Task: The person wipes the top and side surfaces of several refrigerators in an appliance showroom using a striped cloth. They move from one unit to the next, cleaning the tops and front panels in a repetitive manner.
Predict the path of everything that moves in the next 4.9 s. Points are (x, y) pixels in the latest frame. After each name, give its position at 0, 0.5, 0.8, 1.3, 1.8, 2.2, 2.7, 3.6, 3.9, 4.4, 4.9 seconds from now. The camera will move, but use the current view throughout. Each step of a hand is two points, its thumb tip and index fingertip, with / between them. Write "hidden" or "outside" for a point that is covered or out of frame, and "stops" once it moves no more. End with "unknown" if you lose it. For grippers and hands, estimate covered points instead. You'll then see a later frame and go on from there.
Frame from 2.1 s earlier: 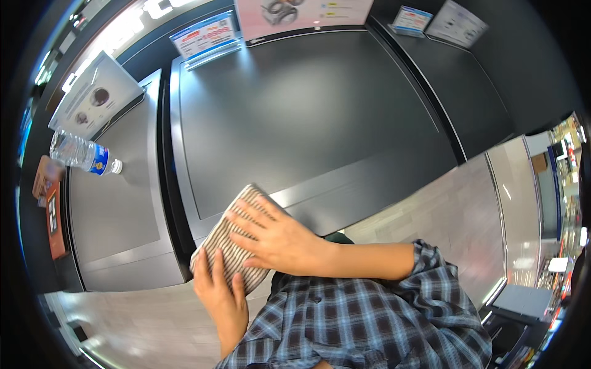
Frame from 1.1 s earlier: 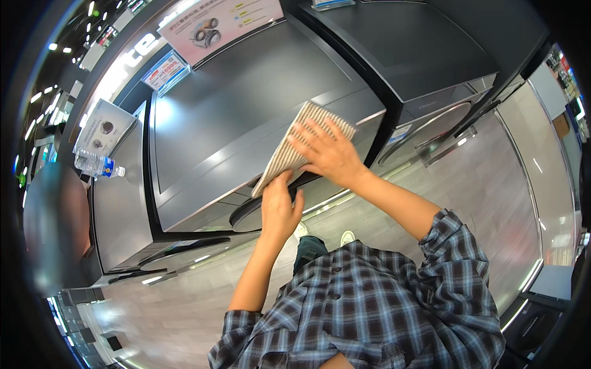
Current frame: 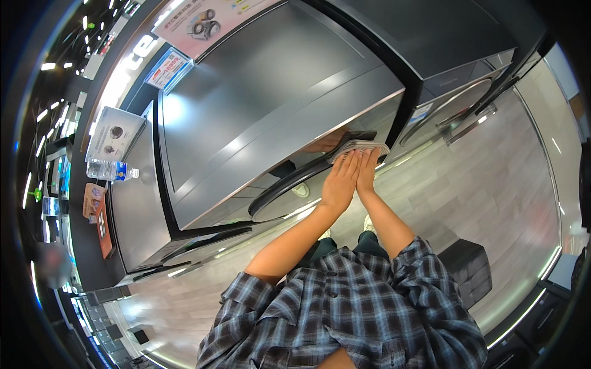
striped beige cloth: (358, 150) (326, 186) (277, 218) (273, 215) (321, 187) (368, 159) (401, 128) (402, 79) (394, 83) (409, 79) (469, 54)
left hand: (352, 179)/(359, 156) (303, 210)/(307, 197) (278, 233)/(277, 226) (277, 227)/(274, 215) (325, 198)/(325, 186) (357, 170)/(357, 165) (375, 146)/(383, 149) (414, 135)/(402, 118) (407, 120)/(396, 108) (416, 116)/(408, 109) (466, 93)/(463, 86)
right hand: (365, 150)/(374, 146) (312, 189)/(316, 180) (269, 226)/(268, 219) (272, 211)/(265, 210) (325, 183)/(322, 180) (371, 149)/(366, 150) (410, 128)/(408, 129) (414, 87)/(414, 64) (402, 99)/(400, 72) (426, 89)/(429, 78) (482, 59)/(477, 40)

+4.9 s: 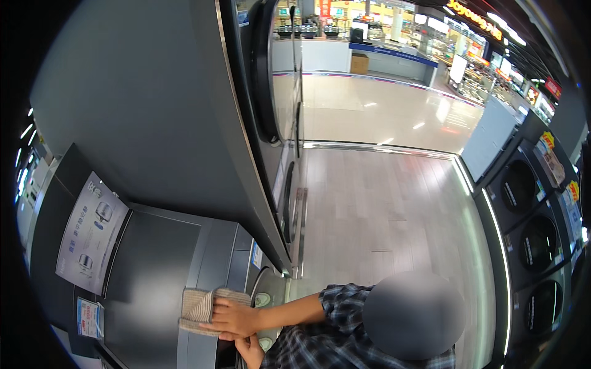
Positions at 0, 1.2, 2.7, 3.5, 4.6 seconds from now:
striped beige cloth: (213, 312) (196, 254) (140, 366) (135, 279) (160, 237)
left hand: (248, 331)/(242, 324) (217, 268)/(191, 271) (158, 362)/outside (158, 277)/(139, 288) (159, 249)/(152, 247)
right hand: (219, 336)/(198, 322) (181, 261)/(178, 235) outside/(127, 368) (128, 288)/(118, 275) (156, 229)/(158, 206)

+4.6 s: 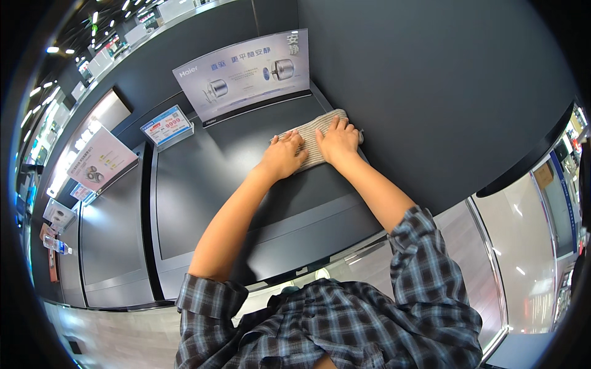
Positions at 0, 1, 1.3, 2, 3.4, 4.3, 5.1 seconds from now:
striped beige cloth: (315, 141) (341, 219) (263, 245) (193, 250) (181, 148) (187, 142) (271, 109)
left hand: (306, 152)/(300, 141) (339, 254)/(327, 219) (269, 255)/(239, 235) (186, 257)/(168, 243) (179, 154)/(169, 146) (181, 153)/(172, 151) unknown
right hand: (318, 132)/(339, 117) (347, 225)/(363, 193) (293, 265)/(287, 230) (219, 276)/(202, 246) (192, 150)/(195, 135) (200, 142)/(207, 127) (284, 105)/(296, 94)

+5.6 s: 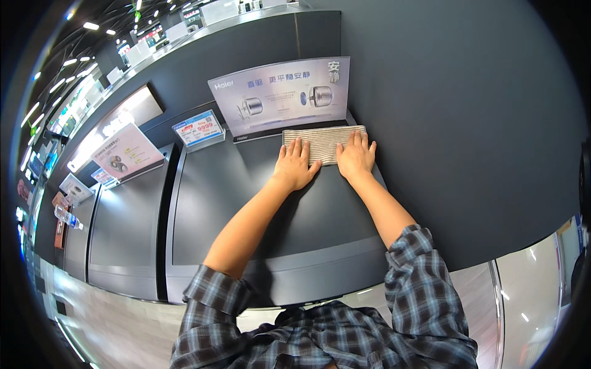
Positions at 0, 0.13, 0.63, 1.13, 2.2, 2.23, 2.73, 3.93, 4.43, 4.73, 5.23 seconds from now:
striped beige cloth: (324, 146) (322, 161) (307, 199) (307, 199) (307, 199) (307, 199) (284, 175) (201, 190) (197, 249) (194, 267) (210, 278)
left hand: (320, 162)/(304, 140) (319, 176)/(302, 156) (252, 163)/(238, 155) (253, 149)/(237, 140) (285, 167)/(272, 148) (295, 180)/(283, 158) (295, 187)/(293, 161) (191, 199)/(189, 179) (196, 256)/(183, 234) (199, 276)/(183, 251) (217, 283)/(205, 257)
right hand: (340, 144)/(354, 132) (336, 158)/(352, 149) (340, 145)/(345, 136) (333, 134)/(344, 121) (325, 150)/(329, 139) (320, 161)/(323, 149) (295, 177)/(298, 154) unknown

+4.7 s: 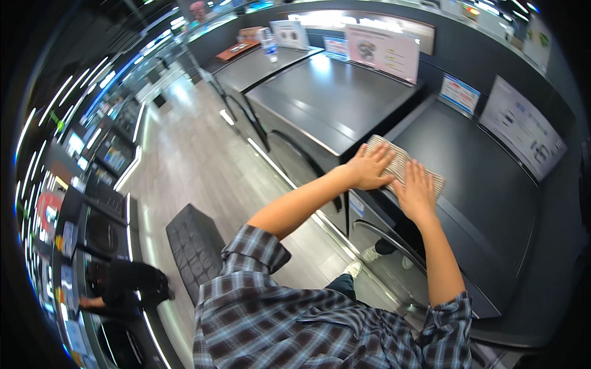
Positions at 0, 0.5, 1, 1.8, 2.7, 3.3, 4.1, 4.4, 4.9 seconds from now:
striped beige cloth: (403, 168) (398, 188) (443, 243) (462, 239) (495, 199) (494, 197) (470, 228) (460, 242) (408, 220)
left hand: (391, 178)/(391, 151) (390, 199)/(397, 173) (432, 251)/(446, 226) (453, 242)/(465, 217) (493, 215)/(496, 193) (492, 211)/(494, 189) (465, 248)/(474, 222) (453, 257)/(465, 229) (398, 232)/(414, 204)

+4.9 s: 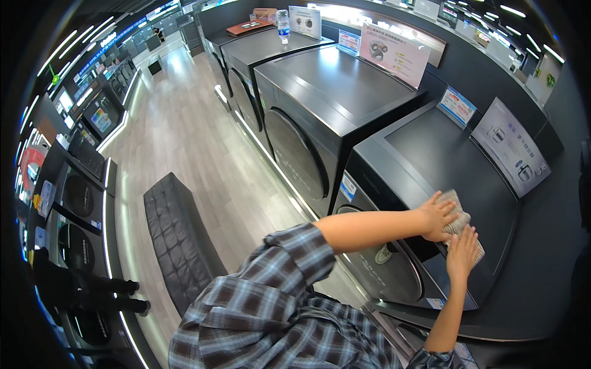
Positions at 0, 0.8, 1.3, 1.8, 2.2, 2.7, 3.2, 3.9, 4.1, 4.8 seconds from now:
striped beige cloth: (458, 227) (358, 125) (324, 104) (303, 87) (292, 80) (254, 58) (245, 55) (232, 46) (230, 47) (221, 42)
left hand: (450, 237)/(458, 213) (353, 125)/(357, 109) (312, 101)/(318, 89) (291, 88)/(297, 76) (282, 79)/(282, 74) (248, 54)/(250, 47) (248, 54)/(250, 49) (231, 45)/(233, 41) (231, 47)/(233, 44) (221, 41)/(224, 39)
right hand: (455, 237)/(468, 226) (359, 132)/(368, 127) (317, 109)/(331, 100) (300, 94)/(308, 84) (300, 88)/(299, 81) (260, 69)/(260, 61) (246, 61)/(248, 56) (237, 49)/(233, 47) (234, 49)/(231, 45) (223, 43)/(221, 42)

